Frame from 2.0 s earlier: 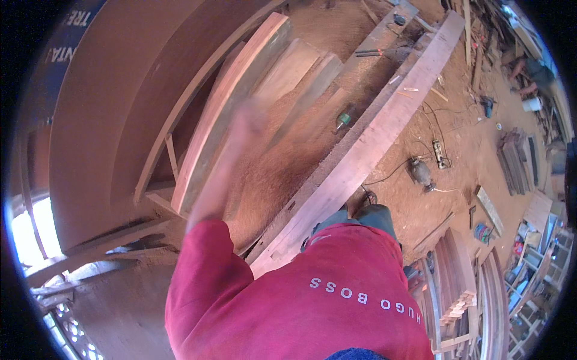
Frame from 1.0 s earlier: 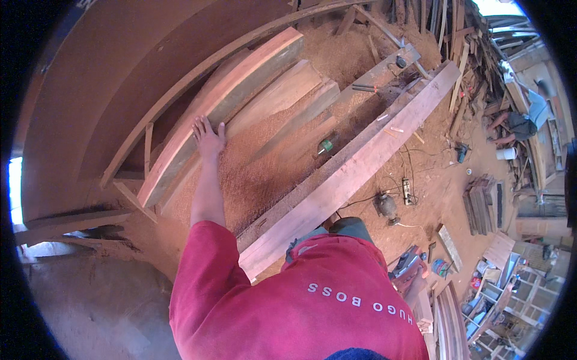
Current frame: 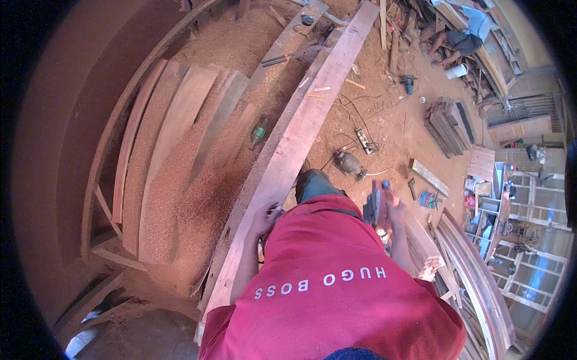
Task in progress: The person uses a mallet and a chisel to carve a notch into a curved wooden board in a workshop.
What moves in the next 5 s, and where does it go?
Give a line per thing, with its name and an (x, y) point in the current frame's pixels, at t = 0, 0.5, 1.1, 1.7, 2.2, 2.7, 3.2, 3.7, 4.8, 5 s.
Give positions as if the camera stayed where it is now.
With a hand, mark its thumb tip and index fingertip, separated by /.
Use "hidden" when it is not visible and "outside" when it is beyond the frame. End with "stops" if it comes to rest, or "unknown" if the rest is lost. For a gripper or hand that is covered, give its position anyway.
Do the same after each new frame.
orange electric planer: (379, 205) (344, 98) (327, 86) (334, 74) (330, 68) stops
weathered grey-white wooden board: (430, 177) (430, 177) (430, 177) (430, 177) (430, 177) (430, 177) (430, 177) (430, 177) (464, 171) (470, 169)
left hand: (277, 208)/(275, 202) (241, 216)/(244, 217) (311, 239)/(313, 243) (279, 246)/(280, 250) (278, 212)/(275, 213) (352, 186)/(344, 179) (421, 187)/(414, 183) (422, 173)/(423, 166) (454, 163)/(445, 162) (462, 163)/(454, 170)
right hand: (387, 202)/(393, 202) (366, 100)/(360, 92) (345, 73)/(338, 72) (333, 82)/(332, 74) (361, 255)/(362, 257) (372, 257)/(371, 257) (415, 247)/(412, 247) (380, 246)/(376, 248) (419, 231)/(414, 234) (438, 224)/(433, 226)

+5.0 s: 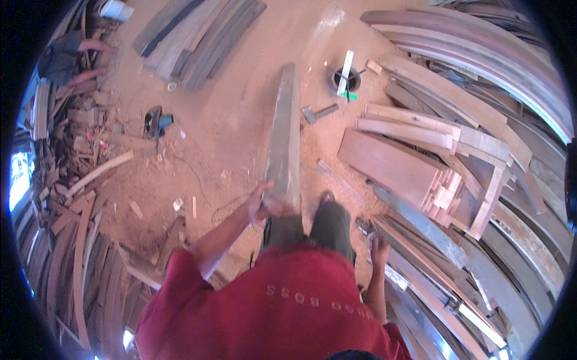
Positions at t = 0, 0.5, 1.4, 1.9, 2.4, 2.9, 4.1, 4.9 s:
weathered grey-white wooden board: (284, 139) (278, 125) (267, 52) (274, 63) (248, 119) (236, 126) (333, 289) (320, 332)
left hand: (271, 182)/(288, 185) (244, 130)/(280, 114) (264, 220)/(269, 212) (313, 233)/(319, 218) (304, 217)/(301, 200) (282, 206)/(260, 189) (386, 289)/(376, 284) (346, 337)/(348, 330)
right hand: (374, 239)/(375, 237) (302, 170)/(308, 129) (249, 46)/(237, 14) (260, 62)/(243, 33) (247, 140)/(210, 143) unknown

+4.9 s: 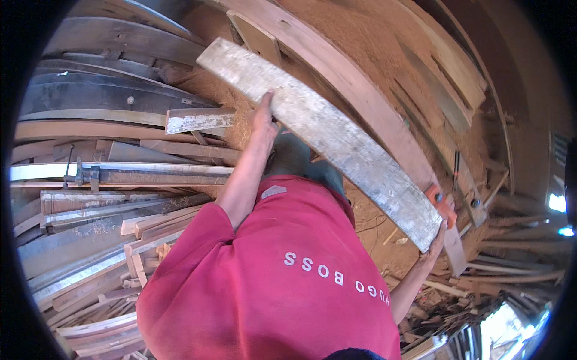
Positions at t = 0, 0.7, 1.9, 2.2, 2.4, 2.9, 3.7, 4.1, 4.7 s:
weathered grey-white wooden board: (332, 135) (339, 76) (332, 65) (347, 76) (355, 80) (338, 102) (359, 83) (356, 81) (365, 93)
left hand: (275, 88)/(271, 89) (315, 39)/(280, 40) (268, 27)/(267, 32) (261, 12)/(252, 21) (260, 9)/(249, 22) (263, 9)/(255, 25) (266, 9)/(253, 28) (274, 12)/(253, 27) (277, 10)/(257, 26)
right hand: (446, 217)/(437, 211) (430, 157)/(426, 161) (418, 137)/(416, 140) (418, 135)/(417, 138) (420, 133)/(422, 134) (440, 180)/(436, 180) (431, 149)/(428, 157) stops

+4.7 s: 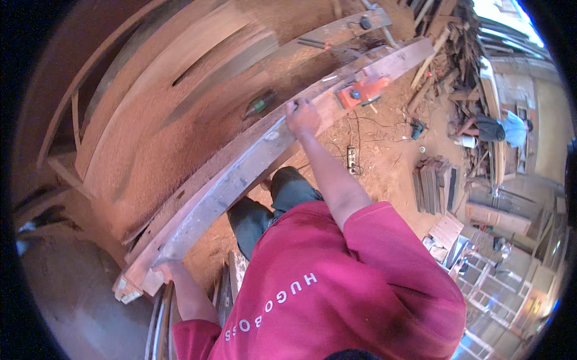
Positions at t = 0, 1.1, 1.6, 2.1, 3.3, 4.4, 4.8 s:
weathered grey-white wooden board: (225, 186) (237, 204) (229, 227) (202, 230) (201, 229) (221, 209) (217, 204)
left hand: (148, 261)/(164, 271) (167, 281)/(171, 264) (180, 286)/(179, 269) (168, 274)/(171, 257) (202, 245)/(188, 243) (222, 260)/(219, 260) (235, 266)/(235, 264)
right hand: (291, 103)/(297, 102) (319, 129)/(322, 122) (312, 121)/(324, 122) (317, 120)/(331, 123) (320, 116)/(332, 122) (321, 112)/(330, 114) (281, 146)/(291, 135)

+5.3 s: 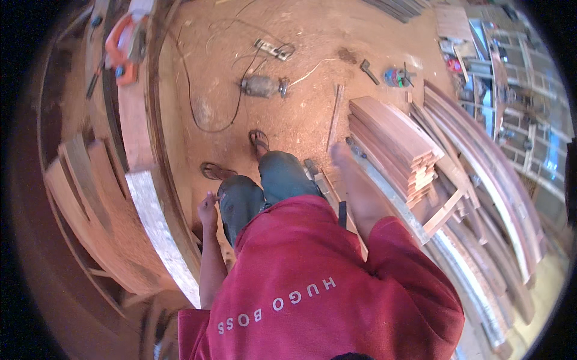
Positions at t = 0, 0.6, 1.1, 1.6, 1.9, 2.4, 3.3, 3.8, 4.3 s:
weathered grey-white wooden board: (162, 234) (162, 234) (162, 234) (162, 234) (162, 234) (162, 234) (162, 234) (162, 234) (188, 265)
dark wooden mallet: (368, 70) (368, 70) (368, 70) (368, 71) (364, 75) (356, 130) (271, 123) (197, 270) (180, 255)
left hand: (211, 194)/(216, 196) (199, 140)/(195, 142) (267, 92)/(262, 96) (287, 134)/(282, 138) (299, 133)/(296, 140) (294, 133)/(292, 141) (281, 246)/(287, 239) (208, 306)/(208, 305) (200, 308)/(201, 310)
right hand: (326, 146)/(326, 149) (315, 169)/(319, 168) (356, 117)/(357, 118) (364, 79)/(369, 75) (359, 84)/(363, 82) (349, 139)/(352, 140) (286, 124)/(291, 119) (215, 260)/(201, 253) (198, 258)/(190, 250)

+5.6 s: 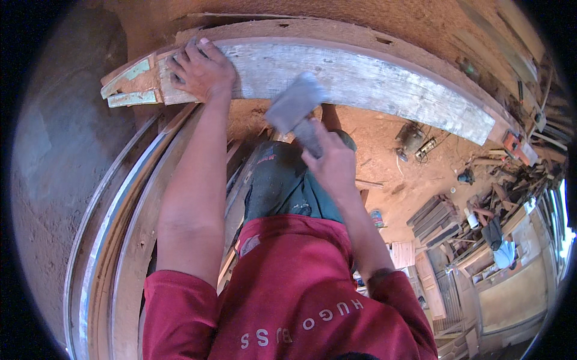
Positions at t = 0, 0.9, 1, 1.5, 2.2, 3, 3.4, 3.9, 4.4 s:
weathered grey-white wooden board: hidden (373, 83) (375, 85) (390, 90) (392, 89) (353, 79) (334, 63) stops
dark wooden mallet: (303, 117) (342, 127) (394, 124) (412, 135) (472, 144) (399, 128) (482, 150) (355, 79) (210, 38)
right hand: (298, 158)/(306, 124) (343, 160)/(358, 135) (382, 151)/(398, 135) (408, 160)/(418, 147) (458, 151)/(457, 152) (397, 155)/(398, 140) (479, 144)/(476, 143) (358, 96)/(362, 96) (215, 57)/(225, 49)

